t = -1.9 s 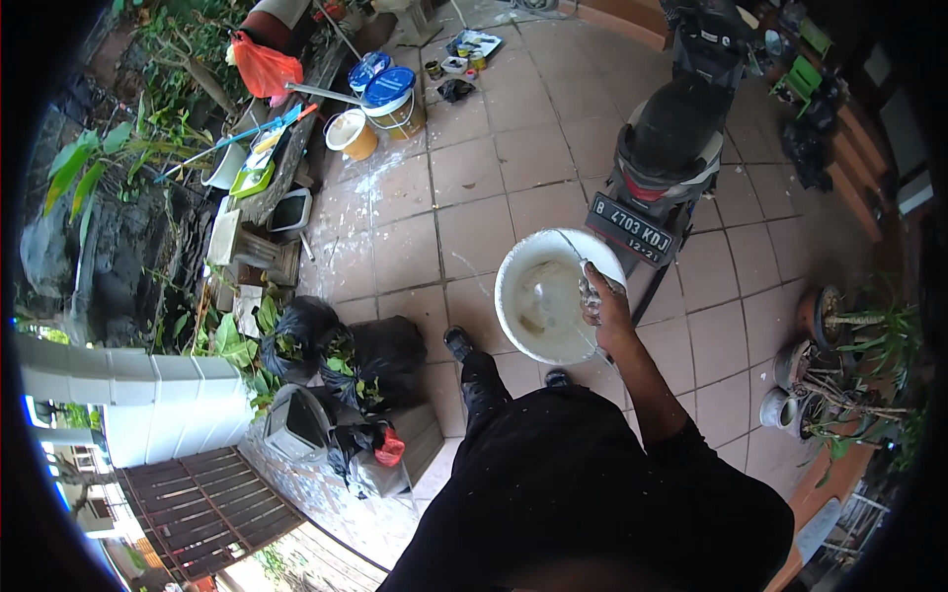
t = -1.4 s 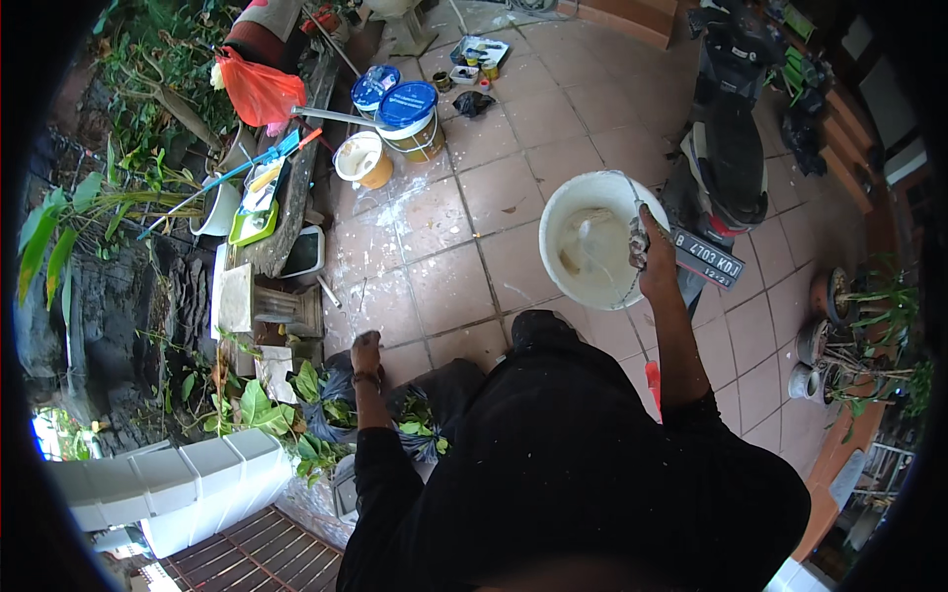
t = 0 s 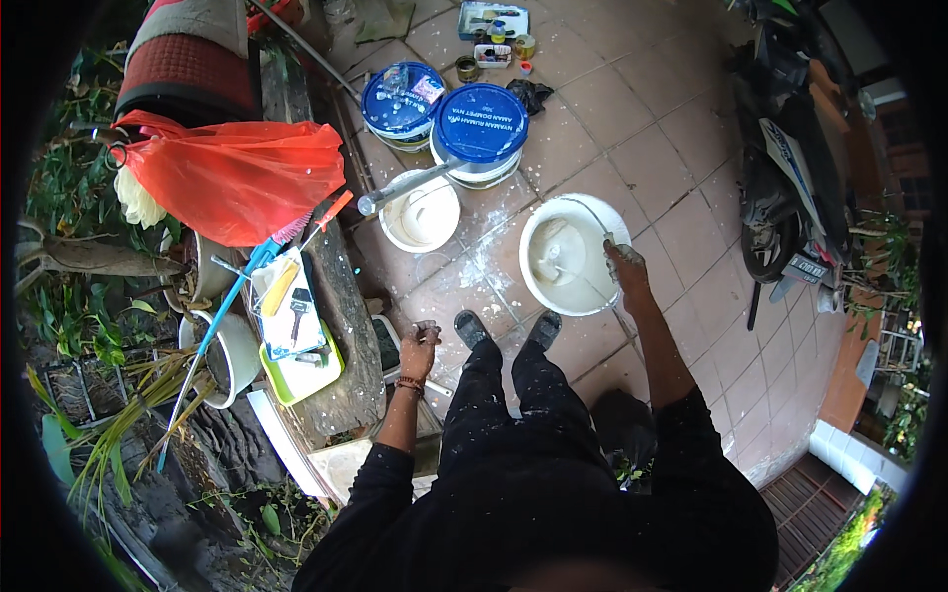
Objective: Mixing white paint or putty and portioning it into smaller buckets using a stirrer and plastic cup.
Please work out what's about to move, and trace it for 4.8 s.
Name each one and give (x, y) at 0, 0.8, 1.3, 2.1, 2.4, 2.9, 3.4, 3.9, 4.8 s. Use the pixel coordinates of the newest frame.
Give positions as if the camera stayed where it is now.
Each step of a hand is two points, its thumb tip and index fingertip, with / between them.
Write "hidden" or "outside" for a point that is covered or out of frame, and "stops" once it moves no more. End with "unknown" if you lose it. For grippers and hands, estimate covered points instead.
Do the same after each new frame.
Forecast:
small white bucket with paint roller: (575, 255) (517, 217) (528, 210) stops
large blue bucket lid: (481, 121) (481, 121) (481, 121) (478, 125) (478, 124) (495, 120) (457, 104) (408, 96) (499, 218)
left hand: (435, 330)/(433, 328) (484, 267)/(480, 258) (483, 252)/(476, 242) (487, 221)/(482, 211) (494, 213)/(491, 204) (495, 224)/(494, 216) (472, 256)/(469, 248) (472, 258)/(469, 250) (453, 263)/(458, 252)
right hand: (603, 245)/(603, 251) (523, 207)/(533, 206) (534, 194)/(547, 190) (521, 135)/(536, 135) (518, 135)/(530, 137) (545, 137)/(550, 141) (513, 114)/(516, 119) (451, 96)/(465, 96) (565, 221)/(568, 225)

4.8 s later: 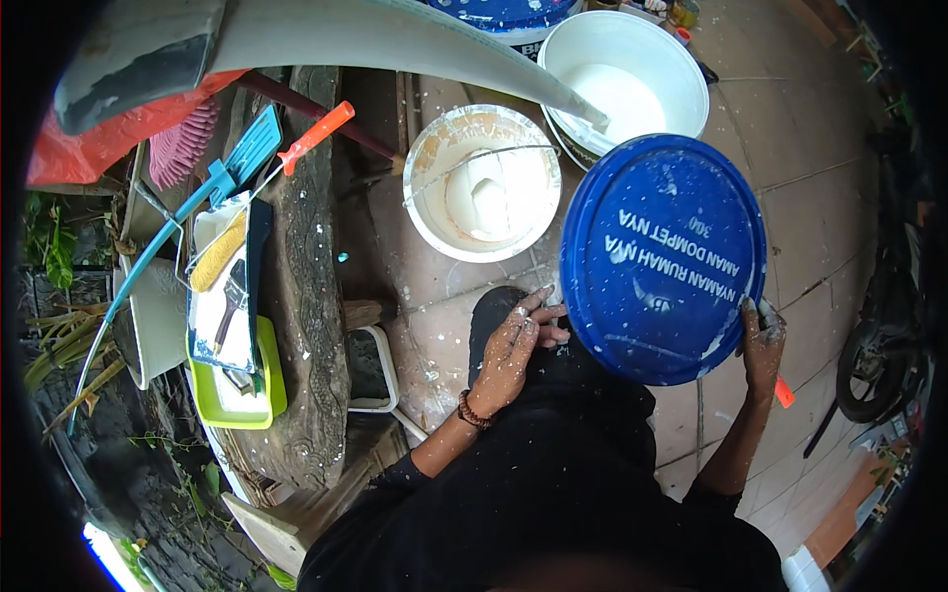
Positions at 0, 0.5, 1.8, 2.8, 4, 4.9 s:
large blue bucket lid: (662, 259) (460, 331) (428, 328) stops
gray PVC stirring pipe: (363, 33) (363, 33) (387, 56) (667, 55) (618, 63) (635, 65)
left hand: (529, 319)/(544, 293) (414, 371)/(425, 367) (410, 367)/(392, 391) (501, 279)/(460, 248) (527, 325)/(511, 297) (527, 315)/(512, 315)
right hand: (747, 300)/(742, 305) (515, 335)/(533, 314) (549, 118)/(570, 70) outside outside outside

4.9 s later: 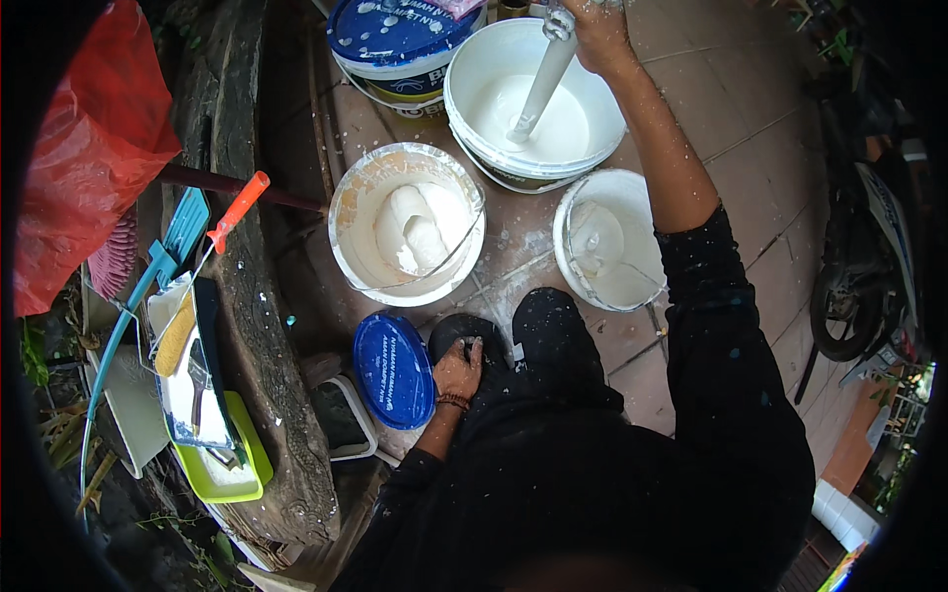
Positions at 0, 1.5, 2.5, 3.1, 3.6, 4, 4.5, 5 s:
gray PVC stirring pipe: (547, 74) (647, 24) (654, 35) stops
cut plastic bottle scoop cup: (419, 232) (419, 232) (419, 232) (419, 232) (413, 241) (414, 233) (417, 248) (400, 251)
right hand: outside outside (410, 200)/(408, 195) (420, 217)/(410, 218) (429, 213)/(412, 219) (443, 228)/(433, 240) (431, 234)/(437, 235) (399, 236)/(406, 237)

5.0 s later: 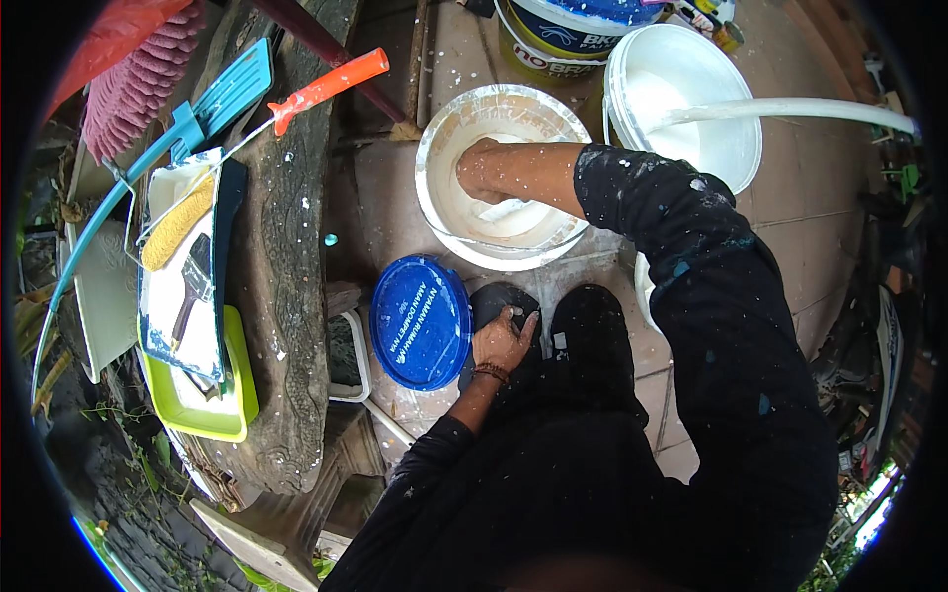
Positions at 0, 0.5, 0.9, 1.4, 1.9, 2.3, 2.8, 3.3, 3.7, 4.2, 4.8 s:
gray PVC stirring pipe: (779, 108) (779, 108) (779, 108) (779, 108) (779, 108) (779, 108) (779, 108) (779, 108) (779, 108) (795, 100) (669, 36)
cut plastic bottle scoop cup: (508, 207) (516, 205) (522, 183) (551, 121) (718, 128) (724, 138) (766, 140) (750, 138) (729, 129) (747, 166) (745, 124)
left hand: (535, 319)/(513, 314) (534, 317)/(513, 314) (534, 317)/(512, 314) (531, 317)/(506, 316) (527, 315)/(511, 312) (609, 261)/(605, 233) (688, 101)/(654, 118) (652, 85)/(638, 89) (658, 85)/(627, 80) (784, 121)/(771, 84) (730, 24)/(712, 2)
right hand: (481, 184)/(487, 187) (475, 173)/(478, 177) (455, 168)/(455, 172) (556, 140)/(539, 126) (713, 146)/(714, 121) (715, 160)/(716, 139) (715, 159)/(709, 144) (730, 163)/(721, 143) (715, 156)/(703, 148) (700, 164)/(688, 147) (728, 167)/(714, 151)

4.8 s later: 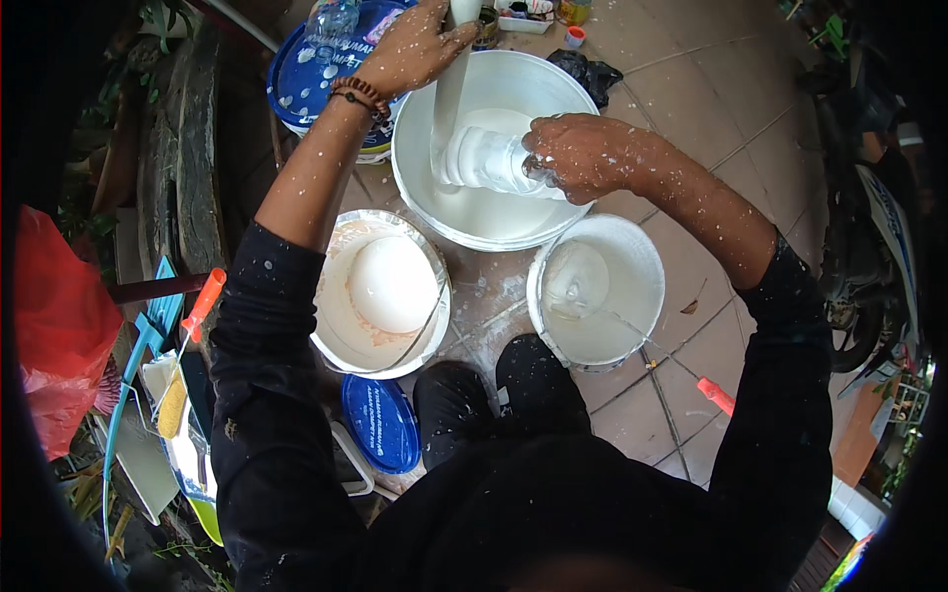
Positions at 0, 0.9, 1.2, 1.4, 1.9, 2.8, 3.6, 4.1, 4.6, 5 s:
gray PVC stirring pipe: (452, 74) (396, 54) (399, 60) (406, 54) (422, 45) (413, 52) (407, 95) (410, 105) (420, 111) (411, 135)
cut plastic bottle scoop cup: (496, 161) (527, 177) (525, 175) (527, 168) (508, 157) (523, 103) (647, 255) (633, 289) (645, 292) (638, 284)
left hand: (475, 27)/(455, 13) (417, 78)/(392, 46) (418, 83)/(391, 42) (424, 83)/(395, 41) (438, 90)/(404, 44) (436, 83)/(400, 63) (435, 121)/(394, 94) (438, 125)/(404, 101) (449, 122)/(409, 99) (401, 77)/(366, 74)
right hand: (569, 180)/(546, 172) (506, 162)/(509, 158) (511, 163)/(518, 154) (510, 156)/(514, 143) (521, 164)/(515, 155) (552, 122)/(546, 96) (679, 282)/(671, 266) (652, 296)/(644, 289) (639, 284)/(637, 276) (622, 283)/(619, 272)

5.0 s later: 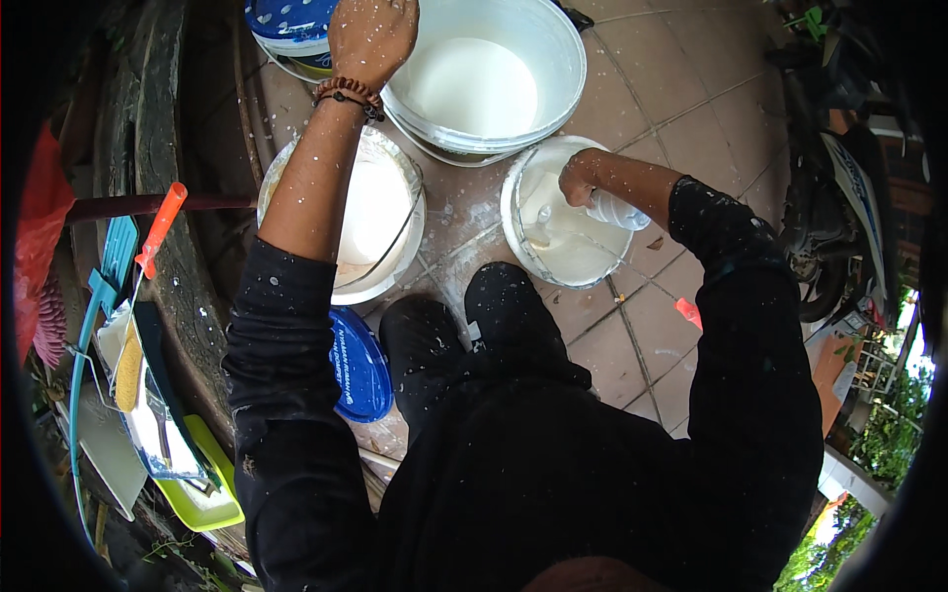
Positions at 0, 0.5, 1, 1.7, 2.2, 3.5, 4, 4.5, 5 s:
gray PVC stirring pipe: (404, 30) (389, 58) (349, 25) (342, 20) stops
cut plastic bottle scoop cup: (610, 209) (609, 218) (615, 220) (604, 212) (630, 212) (516, 101) (511, 103) (479, 75) (493, 55)
left hand: outside outside/(326, 2) (374, 44)/(303, 44) (426, 326)/(425, 323) (425, 312)/(420, 312) stops
right hand: (595, 207)/(591, 197) (595, 212)/(593, 204) (600, 212)/(600, 201) (608, 206)/(613, 200) (659, 244)/(655, 226) (497, 86)/(507, 79) (492, 89)/(496, 80) (496, 85)/(500, 76) (519, 72)/(522, 55)

